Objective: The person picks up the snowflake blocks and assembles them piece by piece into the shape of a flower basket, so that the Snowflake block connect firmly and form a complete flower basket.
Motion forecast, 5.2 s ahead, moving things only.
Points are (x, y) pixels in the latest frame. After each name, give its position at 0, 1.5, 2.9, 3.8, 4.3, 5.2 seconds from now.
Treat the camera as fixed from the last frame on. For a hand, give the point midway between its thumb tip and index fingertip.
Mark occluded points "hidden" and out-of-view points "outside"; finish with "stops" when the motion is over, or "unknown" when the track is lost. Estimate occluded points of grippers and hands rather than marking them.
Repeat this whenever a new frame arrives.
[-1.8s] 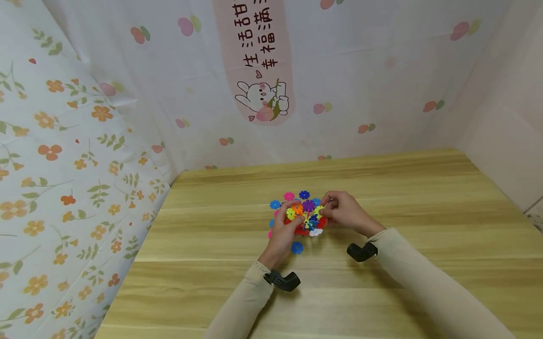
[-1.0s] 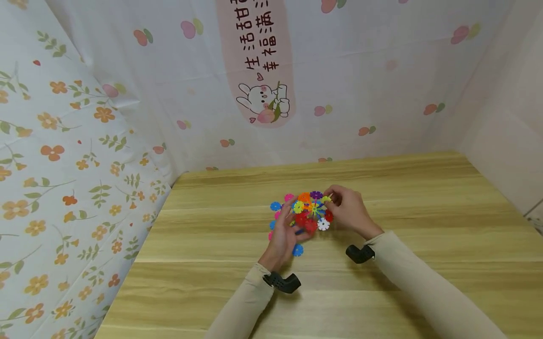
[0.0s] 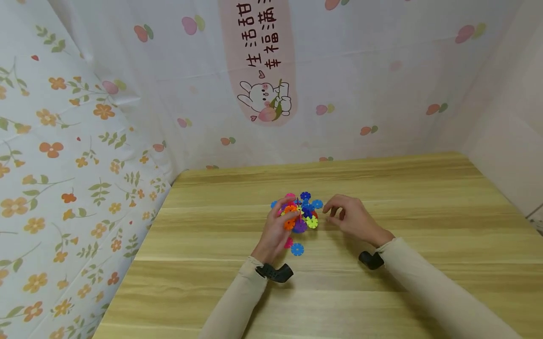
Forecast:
multicolored snowflake block basket: (300, 217) (308, 227) (309, 233) (309, 233) (310, 233) (305, 230)
right hand: (328, 218) (331, 204) (318, 202) (319, 204) (319, 208) (322, 204)

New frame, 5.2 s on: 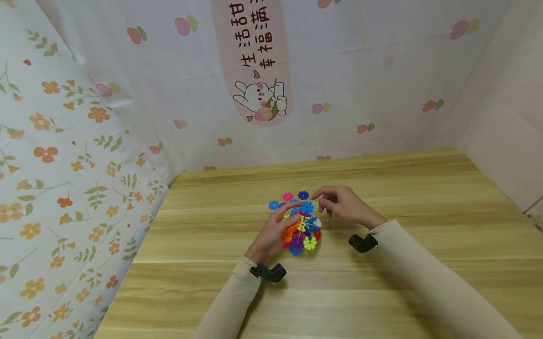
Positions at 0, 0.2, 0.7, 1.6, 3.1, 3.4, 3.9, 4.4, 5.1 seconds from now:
multicolored snowflake block basket: (302, 230) (300, 229) (289, 217) (294, 218) (300, 225) (301, 226) (304, 232) (293, 225) (292, 220)
light blue snowflake block: (307, 208) (302, 207) (281, 197) (284, 200) (296, 203) (299, 205) (294, 206) (288, 207) (285, 202)
yellow snowflake block: hidden hidden hidden hidden (308, 201) (311, 205) (312, 211) (298, 206) (296, 202)
left hand: (304, 210) (300, 211) (285, 205) (290, 207) (296, 202) (299, 206) (308, 215) (296, 211) (293, 207)
right hand: (319, 203) (323, 207) (307, 223) (309, 221) (311, 201) (313, 204) (315, 212) (319, 199) (312, 212)

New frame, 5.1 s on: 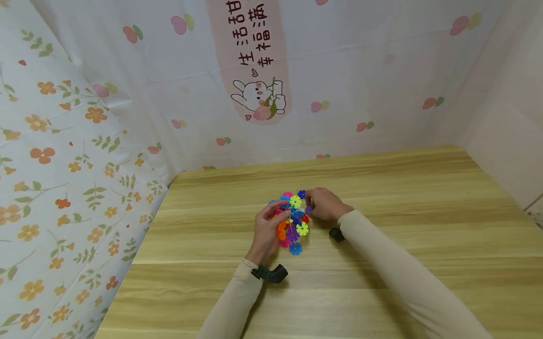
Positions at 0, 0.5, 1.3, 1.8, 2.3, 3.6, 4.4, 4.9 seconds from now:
multicolored snowflake block basket: (292, 219) (293, 219) (297, 219) (298, 220) (298, 222) (307, 222) (287, 213) (280, 207)
light blue snowflake block: (284, 202) (285, 202) (289, 204) (291, 206) (289, 207) (292, 210) (270, 207) (263, 202)
yellow snowflake block: (295, 202) (296, 202) (299, 201) (301, 201) (300, 203) (302, 204) (275, 197) (268, 191)
purple snowflake block: (309, 209) (320, 211) (311, 207) (310, 208) (310, 210) (313, 204) (286, 193) (278, 186)
left hand: (292, 207) (292, 207) (296, 206) (298, 207) (298, 208) (302, 209) (286, 202) (279, 195)
right hand: (311, 212) (323, 211) (314, 205) (314, 207) (314, 211) (315, 200) (315, 208) (298, 249)

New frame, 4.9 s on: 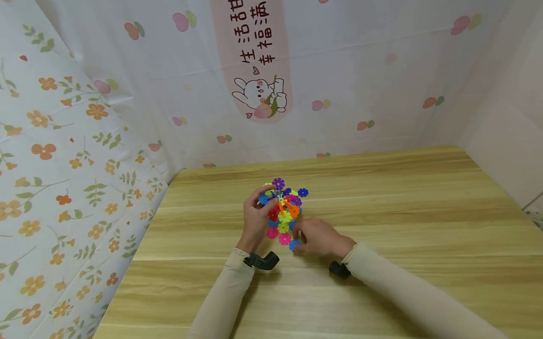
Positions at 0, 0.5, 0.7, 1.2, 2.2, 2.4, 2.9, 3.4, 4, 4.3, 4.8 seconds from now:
multicolored snowflake block basket: (281, 205) (283, 205) (285, 207) (294, 212) (297, 218) (296, 219) (293, 216) (282, 210) (280, 209) (285, 210) (293, 211)
light blue snowflake block: (264, 200) (266, 200) (267, 203) (276, 208) (281, 212) (280, 213) (276, 211) hidden hidden hidden hidden
yellow snowflake block: (269, 189) (271, 190) (273, 192) (284, 198) (289, 202) (287, 204) (282, 202) (268, 200) (264, 199) (270, 200) (280, 202)
purple snowflake block: (278, 184) (281, 185) (284, 188) (294, 194) (300, 200) (298, 201) (292, 199) (277, 193) (274, 191) (280, 193) (287, 194)
light blue snowflake block: (294, 246) (302, 249) (309, 244) (324, 201) (310, 206) (308, 207) (302, 201) (288, 193) (285, 192) (291, 193) (299, 193)
light blue snowflake block: hidden hidden hidden hidden hidden hidden hidden hidden (302, 214) (316, 217) (322, 209)
left hand: (279, 193) (282, 195) (284, 197) (293, 205) (300, 210) (300, 211) (292, 206) (275, 198) (273, 197) (278, 199) (287, 199)
right hand: (298, 247) (306, 250) (312, 246) (326, 201) (313, 205) (312, 207) (319, 198) (311, 209) (305, 216) (318, 219) (322, 208)

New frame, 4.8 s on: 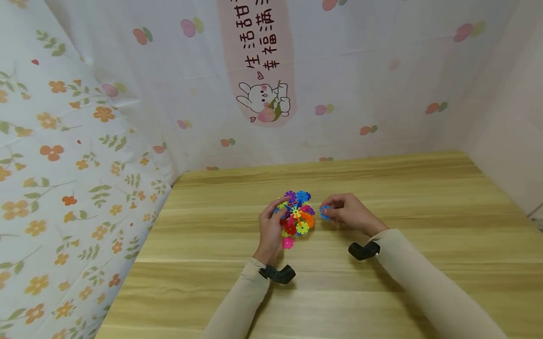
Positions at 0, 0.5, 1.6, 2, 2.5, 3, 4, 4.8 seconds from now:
multicolored snowflake block basket: (295, 214) (301, 214) (305, 220) (304, 222) (304, 223) (303, 225) (293, 216) (293, 215)
light blue snowflake block: hidden hidden (295, 230) (293, 229) (292, 229) (291, 232) (280, 224) (281, 222)
yellow snowflake block: (283, 205) (287, 206) (287, 218) (285, 217) (285, 217) (284, 217) (274, 212) (275, 211)
light blue snowflake block: (302, 197) (307, 197) (301, 203) (300, 201) (301, 202) (300, 204) (292, 196) (291, 196)
light blue snowflake block: (325, 213) (318, 212) (319, 210) (320, 204) (315, 203) (310, 207) (302, 196) (302, 196)
orange snowflake block: hidden hidden (320, 221) (320, 222) (321, 223) (319, 227) (324, 243) (320, 221)
left hand: (289, 202) (295, 202) (304, 207) (305, 211) (304, 211) (303, 213) (291, 205) (291, 205)
right hand: (325, 211) (315, 209) (321, 208) (323, 202) (318, 201) (315, 208) (326, 245) (323, 222)

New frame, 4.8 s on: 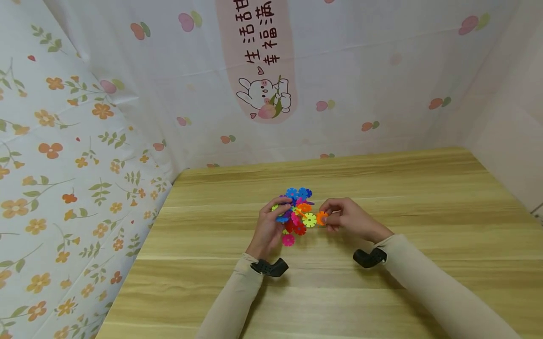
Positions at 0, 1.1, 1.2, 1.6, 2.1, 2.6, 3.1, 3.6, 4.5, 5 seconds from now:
orange snowflake block: (322, 218) (318, 211) (318, 211) (317, 214) (315, 214) (320, 208) (314, 207) (314, 209) (312, 209) (308, 209)
left hand: (293, 202) (298, 203) (298, 204) (300, 206) (302, 209) (292, 203) (297, 204) (300, 206) (294, 205) (289, 204)
right hand: (324, 220) (323, 208) (323, 209) (322, 212) (322, 214) (323, 206) (319, 205) (321, 207) stops

